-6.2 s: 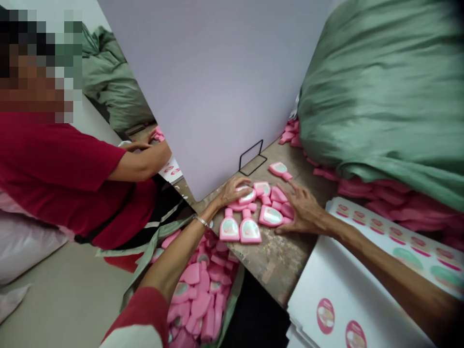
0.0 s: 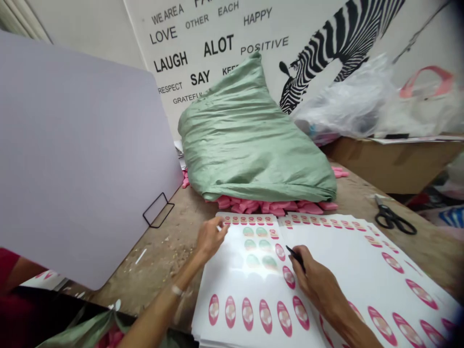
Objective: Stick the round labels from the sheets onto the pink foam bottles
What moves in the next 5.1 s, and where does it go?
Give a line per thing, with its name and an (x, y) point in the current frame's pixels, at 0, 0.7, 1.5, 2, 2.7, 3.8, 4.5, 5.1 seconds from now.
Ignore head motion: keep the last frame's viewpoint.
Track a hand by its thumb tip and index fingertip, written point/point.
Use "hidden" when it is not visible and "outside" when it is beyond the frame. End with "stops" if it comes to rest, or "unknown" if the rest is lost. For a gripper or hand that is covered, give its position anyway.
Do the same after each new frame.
black tweezers: (295, 256) (278, 266) (291, 265) (285, 261) (283, 261) (288, 274) (280, 271) (279, 270)
pink foam bottle: hidden (258, 255) (228, 277) (245, 278) (263, 265) (258, 270) (254, 269) (252, 270)
round green label: (269, 262) (269, 262) (269, 262) (269, 262) hidden (263, 270) (257, 269) (255, 271)
left hand: (230, 225)/(227, 225) (243, 242)/(239, 252) (230, 269)/(231, 263) (251, 271)/(249, 269) (268, 260)/(265, 258) (244, 255)/(264, 262) (239, 255)/(264, 262) (261, 273)/(260, 261)
right hand: (293, 259)/(292, 259) (264, 268)/(263, 252) (288, 265)/(286, 269) (283, 260)/(283, 259) (280, 261)/(281, 262) (272, 267)/(269, 265) (265, 265)/(264, 263) (265, 264)/(267, 258)

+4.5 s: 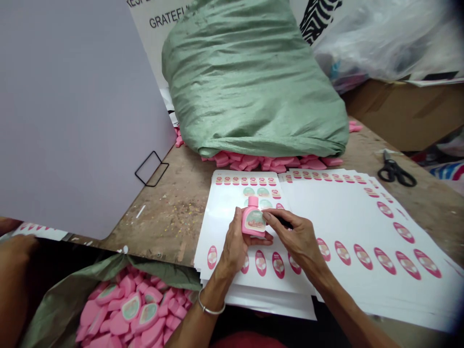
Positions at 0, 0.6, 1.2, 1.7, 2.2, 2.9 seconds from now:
black tweezers: (280, 220) (277, 219) (276, 173) (286, 171) (279, 169) (264, 216)
pink foam bottle: (253, 219) (252, 220) (199, 216) (195, 204) stops
pink foam bottle: hidden hidden hidden hidden (278, 162) (241, 228)
round green label: (254, 219) (253, 221) (202, 218) hidden hidden hidden
left hand: (238, 208)/(262, 213) (261, 223)/(259, 212) (200, 213)/(205, 216) (196, 208)/(183, 195) (221, 214)/(222, 204) (247, 221)/(246, 224)
right hand: (265, 216)/(262, 213) (264, 215)/(266, 209) (264, 174)/(274, 175) (283, 169)/(291, 169) (278, 170)/(284, 172) (265, 214)/(264, 216)

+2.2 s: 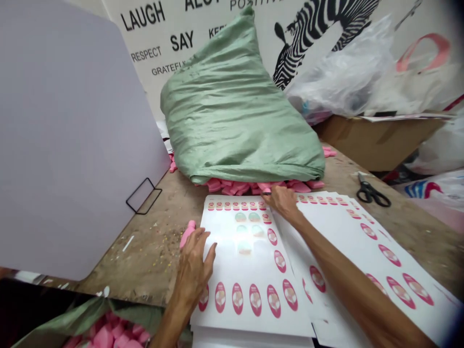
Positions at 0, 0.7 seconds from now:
black tweezers: (267, 194) (256, 244)
pink foam bottle: (265, 188) (233, 259)
left hand: (213, 244)/(214, 233) (238, 251)/(238, 254)
right hand: (266, 195)/(272, 196) (257, 241)/(256, 244)

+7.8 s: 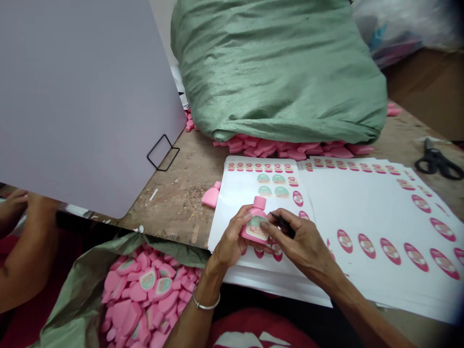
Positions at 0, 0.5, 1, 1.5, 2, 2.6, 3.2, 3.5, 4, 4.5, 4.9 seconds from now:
black tweezers: (282, 225) (277, 222) (277, 221) (295, 195) (298, 190) (301, 184) (294, 189) (296, 188) (294, 192) (312, 186) (311, 198)
pink foam bottle: (256, 223) (256, 224) (255, 217) (243, 234) (197, 192) (197, 197) stops
pink foam bottle: hidden hidden hidden hidden hidden (257, 203) (274, 192) (275, 191) (274, 190) (275, 191) (277, 194)
round green label: (257, 227) (256, 228) (256, 220) (245, 236) (201, 193) stops
left hand: (251, 213)/(262, 207) (250, 210)/(263, 209) (266, 228)/(261, 208) (250, 229)/(250, 219) (202, 191)/(196, 183) (270, 197)/(268, 200) (285, 183)/(280, 186) (283, 183)/(280, 186) (281, 181)/(279, 186) (265, 177)/(282, 187) (264, 179)/(287, 188)
right hand: (264, 221)/(267, 227) (265, 223)/(264, 224) (269, 221)/(269, 213) (276, 197)/(279, 184) (305, 148)/(304, 147) (301, 181)/(298, 186) (296, 190)/(295, 193) (297, 187)/(296, 191) (291, 192)/(293, 193) (303, 185)/(300, 185) (294, 194)/(287, 191)

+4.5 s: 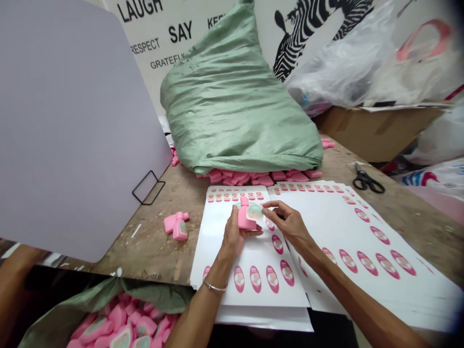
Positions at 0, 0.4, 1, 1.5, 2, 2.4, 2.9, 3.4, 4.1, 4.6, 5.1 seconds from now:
black tweezers: (272, 209) (271, 219) (271, 219) (276, 208) (261, 181) (259, 190) (253, 211) (252, 214) (255, 217) (253, 217) (252, 206)
pink foam bottle: (246, 216) (246, 219) (247, 218) (244, 218) (190, 220) (194, 213) stops
pink foam bottle: hidden hidden hidden hidden hidden (256, 182) (232, 220) (232, 221) (234, 221) (234, 221) (232, 230)
round green label: (254, 211) (248, 219) (248, 218) (245, 218) hidden hidden hidden hidden hidden hidden hidden
round green label: (240, 216) (240, 216) (240, 216) (240, 216) (240, 216) (240, 216) hidden hidden (235, 221) (234, 221) (232, 230)
left hand: (236, 204)/(252, 212) (234, 206)/(254, 212) (235, 205)/(255, 213) (255, 222)/(253, 215) (197, 226)/(191, 216) (227, 216)/(222, 201) (237, 212)/(235, 216) (237, 213)/(237, 215) (224, 209)/(239, 213) (228, 210)/(240, 214) (240, 232)/(241, 223)
right hand: (264, 209)/(264, 209) (257, 217)/(254, 215) (257, 216)/(255, 215) (256, 214)/(260, 202) (260, 183)/(258, 182) (255, 187)/(256, 182) (252, 208)/(253, 211) (249, 214)/(251, 216) (244, 216)/(240, 214) (243, 217)/(239, 215) (240, 210)/(242, 203)

